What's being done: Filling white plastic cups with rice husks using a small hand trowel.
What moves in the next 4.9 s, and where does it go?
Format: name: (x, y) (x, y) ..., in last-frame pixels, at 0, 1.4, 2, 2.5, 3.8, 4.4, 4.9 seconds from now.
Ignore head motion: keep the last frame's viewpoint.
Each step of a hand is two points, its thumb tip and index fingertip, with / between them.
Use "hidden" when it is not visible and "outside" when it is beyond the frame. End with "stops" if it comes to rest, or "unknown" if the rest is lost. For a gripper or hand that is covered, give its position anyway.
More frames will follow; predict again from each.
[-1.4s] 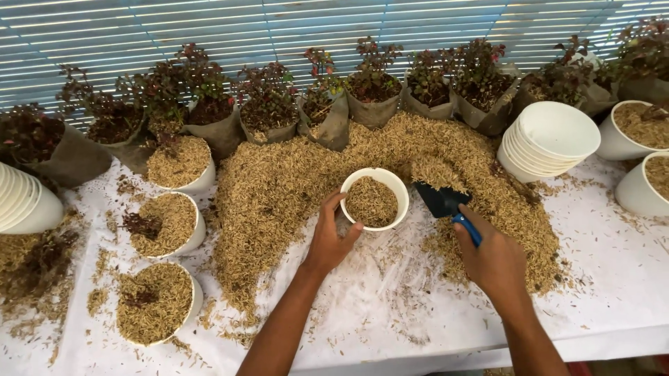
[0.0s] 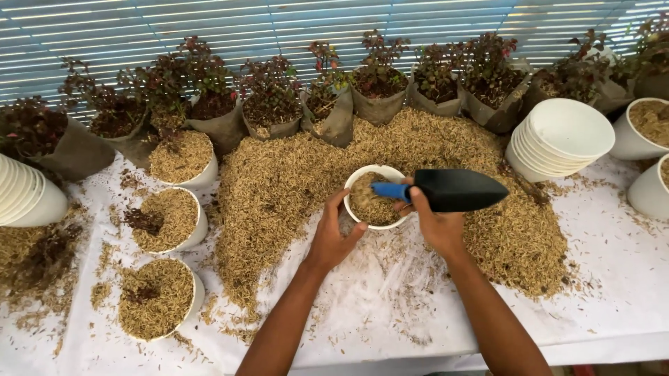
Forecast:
right hand: (413, 188)/(405, 180) (403, 201)/(400, 199) (408, 197)/(402, 193) (409, 187)/(401, 195) (447, 199)/(447, 216) (493, 209)/(493, 209) (540, 192)/(541, 186)

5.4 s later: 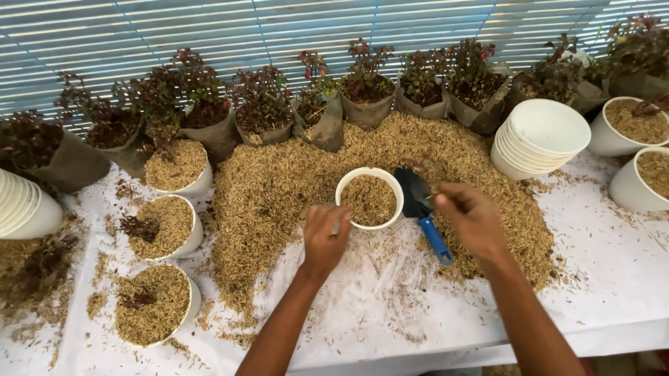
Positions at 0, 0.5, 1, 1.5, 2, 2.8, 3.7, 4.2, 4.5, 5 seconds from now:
hand trowel with blue handle: (422, 209) (422, 209) (422, 209) (422, 209) (422, 209) (422, 209) (420, 203) (435, 212) (425, 192) (434, 199)
small dark red seedling: (429, 195) (370, 171) (370, 182) (369, 184) (367, 187) (365, 190) (358, 190) (358, 189) (358, 189) (363, 186)
left hand: (348, 214)/(352, 210) (377, 191)/(376, 181) (373, 197)/(373, 191) (367, 201)/(364, 193) (364, 203)/(363, 196) (366, 204)/(362, 196) (364, 202)/(357, 201) (364, 200)/(357, 200) (364, 200)/(361, 197) (364, 199)/(364, 191)
right hand: (438, 200)/(438, 187) (378, 195)/(381, 182) (377, 199)/(380, 193) (385, 191)/(384, 190) (374, 204)/(374, 196) (372, 203)/(373, 201) (420, 240)/(436, 236) (437, 235)/(450, 239) (424, 207)/(437, 207) (443, 222)/(457, 213)

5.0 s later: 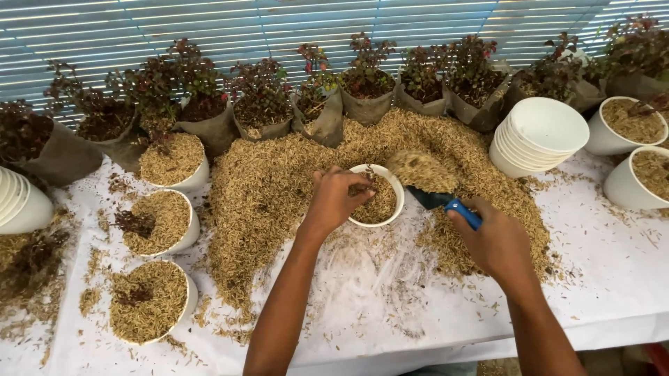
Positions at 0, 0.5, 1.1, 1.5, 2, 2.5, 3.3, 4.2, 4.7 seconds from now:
hand trowel with blue handle: (437, 195) (420, 187) (421, 211) (419, 200) (417, 213) (453, 216) (436, 191) (456, 242) (378, 213)
left hand: (367, 195)/(366, 187) (368, 197)/(367, 189) (367, 195)/(367, 186) (367, 197)/(368, 186) (369, 197)/(370, 185) (369, 196)/(370, 182) (367, 197)/(367, 186) (338, 180)/(346, 181) (327, 180)/(334, 175)
right hand: (446, 219)/(459, 210) (435, 215)/(446, 197) (445, 229)/(452, 227) (449, 212)/(450, 208) (435, 219)/(454, 235) (474, 233)/(485, 237) (430, 207)/(440, 205) (473, 268)/(476, 258) (406, 233)/(402, 248)

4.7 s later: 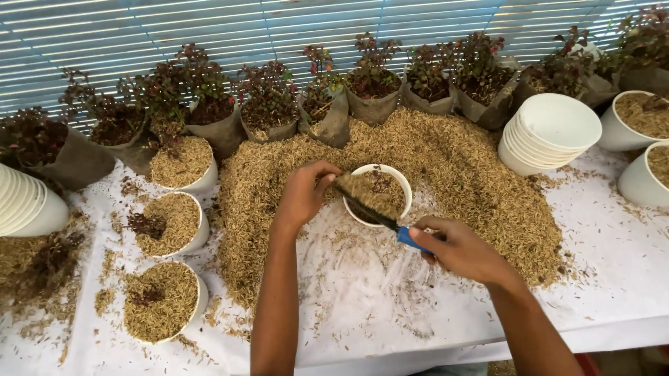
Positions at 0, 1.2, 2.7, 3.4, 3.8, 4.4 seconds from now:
hand trowel with blue handle: (383, 214) (413, 225) (427, 179) (448, 172) (418, 190) (438, 218)
left hand: (334, 180)/(341, 176) (363, 202)/(363, 190) (360, 181)/(372, 174) (359, 185)/(364, 171) (362, 195)/(366, 180) (372, 191)/(375, 181)
right hand: (413, 233)/(409, 248) (438, 236)/(440, 240) (430, 199)/(436, 201) (463, 200)/(474, 187) (434, 219)/(442, 206) (466, 234)/(471, 236)

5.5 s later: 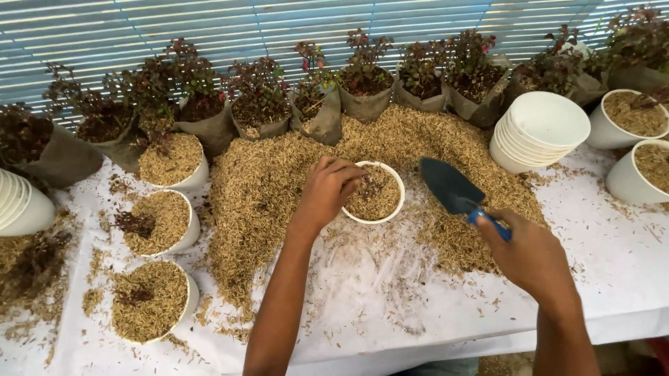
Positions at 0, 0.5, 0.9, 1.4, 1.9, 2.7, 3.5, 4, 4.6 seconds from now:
hand trowel with blue handle: (460, 195) (427, 183) (446, 186) (433, 207) (429, 205) (432, 205) (425, 216) (445, 223) (416, 175)
left hand: (357, 184)/(362, 177) (359, 189)/(362, 184) (353, 181)/(359, 170) (342, 205)/(345, 194) (345, 206)/(340, 204) (351, 213)/(346, 212) (368, 232)/(363, 226) (374, 232)/(369, 183) (356, 222)/(358, 196)
right hand: (479, 222)/(488, 220) (434, 198)/(442, 200) (467, 201)/(470, 201) (459, 213)/(470, 216) (454, 204)/(477, 219) (456, 207)/(486, 226) (447, 216)/(480, 237) (469, 235)/(465, 242) (418, 195)/(424, 191)

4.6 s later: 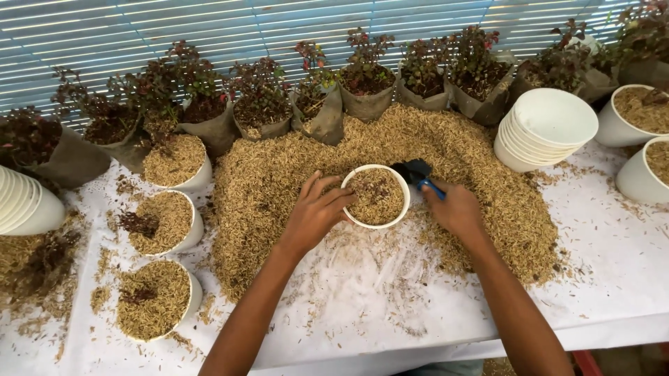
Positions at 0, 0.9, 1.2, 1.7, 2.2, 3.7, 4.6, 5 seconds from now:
hand trowel with blue handle: (417, 174) (443, 179) (418, 189) (459, 201) (418, 166) (420, 185) (424, 190) (421, 194)
left hand: (355, 222)/(357, 196) (366, 223)/(360, 203) (364, 222)/(360, 212) (365, 222)/(360, 216) (356, 215)/(355, 214) (385, 225)/(357, 168) (385, 225)/(371, 221) (374, 214)/(360, 171)
right hand: (419, 195)/(425, 190) (458, 214)/(468, 193) (436, 222)/(439, 203) (468, 229)/(474, 215) (423, 187)/(427, 176) (441, 212)/(439, 193) (450, 220)/(443, 201) (442, 226)/(439, 210)

